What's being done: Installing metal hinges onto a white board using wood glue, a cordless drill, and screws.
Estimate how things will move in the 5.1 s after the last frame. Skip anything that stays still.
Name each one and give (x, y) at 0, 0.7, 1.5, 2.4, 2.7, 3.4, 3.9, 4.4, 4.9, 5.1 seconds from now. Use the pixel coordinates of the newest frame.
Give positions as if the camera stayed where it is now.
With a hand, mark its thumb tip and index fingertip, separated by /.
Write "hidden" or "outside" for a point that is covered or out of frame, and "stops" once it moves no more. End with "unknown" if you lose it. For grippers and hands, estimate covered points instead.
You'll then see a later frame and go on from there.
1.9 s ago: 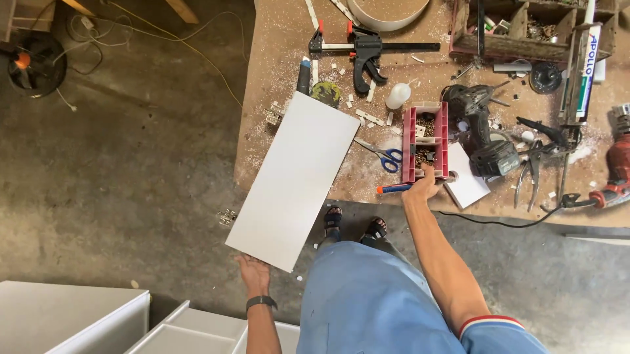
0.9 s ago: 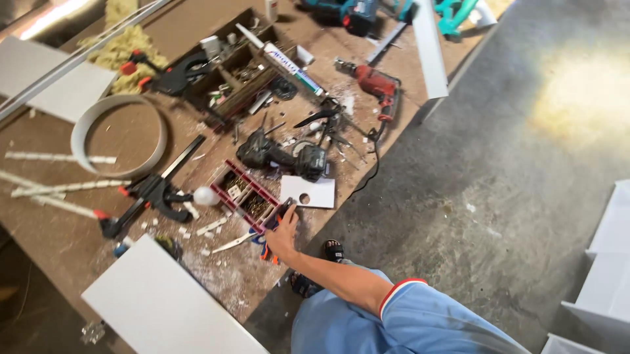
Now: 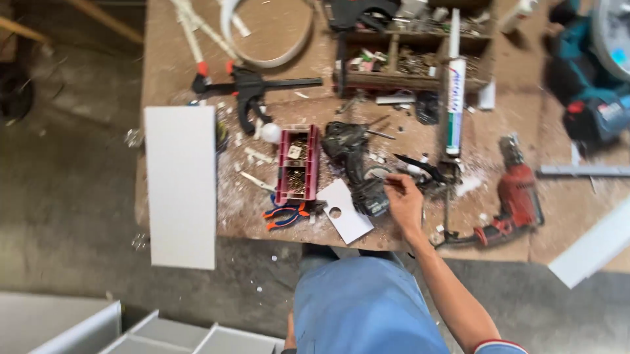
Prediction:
white board with metal hinges: (181, 187) (186, 187) (183, 171) (183, 181) (183, 181) (183, 181) (181, 195) (186, 185) (192, 188) (191, 188)
small white spray bottle: (516, 16) (516, 16) (516, 16) (516, 16) (529, 20) (308, 177) (163, 193) (152, 183) (144, 170) (139, 170)
left hand: (294, 301)/(304, 295) (179, 172)/(155, 159) (226, 249)/(233, 240) unknown
right hand: (388, 186)/(390, 177) (273, 226)/(268, 217) (306, 214)/(306, 207) (505, 50)/(550, 30) (521, 18)/(551, 6) (308, 170)/(292, 137) (158, 185)/(150, 168) (152, 169)/(145, 169) (143, 182)/(145, 151) (143, 179)/(138, 151)

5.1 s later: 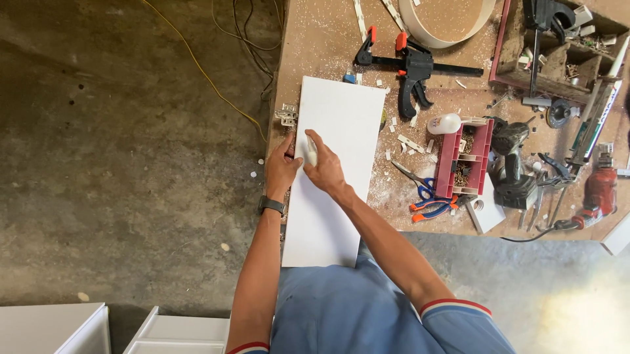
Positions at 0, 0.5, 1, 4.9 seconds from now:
small white spray bottle: (310, 152) (309, 148) (316, 127) hidden
right hand: (308, 164)/(310, 129) (302, 159)/(310, 127) (310, 140)/(317, 107) outside

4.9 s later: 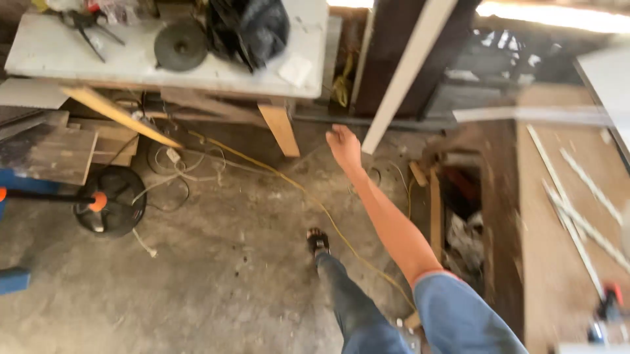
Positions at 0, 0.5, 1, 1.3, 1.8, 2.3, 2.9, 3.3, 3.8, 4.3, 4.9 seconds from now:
folded white cloth: (295, 70) (313, 63) (472, 346) outside outside outside outside outside outside outside outside
right hand: (329, 133)/(335, 127) (324, 72)/(328, 73) (457, 316)/(463, 317) outside outside outside outside outside outside outside outside

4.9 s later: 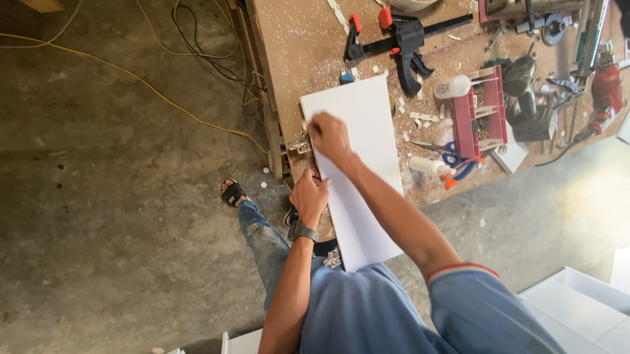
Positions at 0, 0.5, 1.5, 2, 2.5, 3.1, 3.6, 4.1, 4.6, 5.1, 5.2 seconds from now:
small white spray bottle: (429, 166) (429, 166) (429, 166) (429, 166) (429, 166) (429, 166) (416, 175) (336, 152) (331, 148) (335, 174) (334, 176)
folded white cloth: (313, 123) (304, 97) (312, 135) (316, 126) (332, 184) (335, 215) (301, 229) (291, 237) (282, 242) stops
left hand: (328, 180)/(317, 178) (328, 181)/(318, 179) (328, 182)/(316, 181) (329, 183)/(319, 183) (327, 188)/(319, 180) (337, 218)/(334, 212) (302, 232)/(297, 225) (292, 238)/(288, 233) (282, 242)/(278, 237) stops
right hand: (312, 125)/(313, 127) (302, 95)/(304, 93) (313, 133)/(313, 135) (313, 129)/(315, 127) (330, 185)/(333, 181) (408, 189)/(424, 186) (401, 175)/(435, 148) (333, 161)/(335, 126) (329, 161)/(331, 124) (332, 186)/(333, 152) (332, 187)/(333, 154)

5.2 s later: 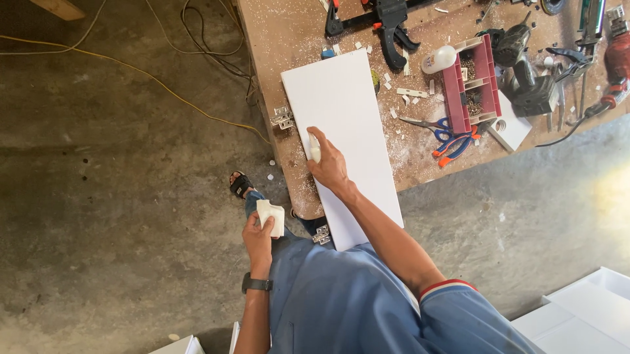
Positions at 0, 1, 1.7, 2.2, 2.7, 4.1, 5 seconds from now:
small white spray bottle: (314, 148) (332, 179) (431, 119) (407, 132) (400, 139) stops
folded white cloth: (271, 217) (280, 212) (280, 207) (301, 181) (330, 148) (299, 95) (301, 105)
left hand: (271, 217)/(268, 211) (280, 211)/(276, 207) (281, 208)/(276, 202) (303, 183)/(299, 180) (328, 151)/(326, 143) (310, 159)/(306, 153) (310, 161)/(305, 154)
right hand: (313, 160)/(311, 126) (329, 188)/(330, 159) (417, 110)/(433, 106) (393, 129)/(403, 122) (344, 141)/(345, 133) (296, 114)/(287, 100) (296, 97)/(301, 98)

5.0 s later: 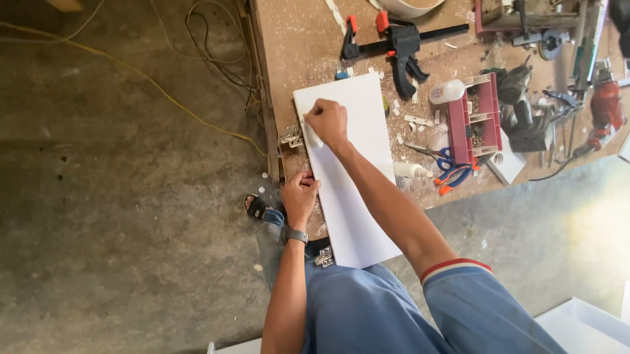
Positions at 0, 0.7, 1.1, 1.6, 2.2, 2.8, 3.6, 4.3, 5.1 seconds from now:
folded white cloth: (313, 128) (311, 134) (306, 118) (299, 98) (318, 155) (314, 135) (301, 112) (299, 104) (321, 165)
right hand: (309, 119)/(314, 120) (305, 129)/(312, 129) (302, 110)/(312, 111) (299, 92)/(306, 95) (312, 144)/(317, 149) (308, 132)/(317, 139) (296, 111)/(308, 116) (298, 101)/(306, 110) (317, 167)/(320, 169)

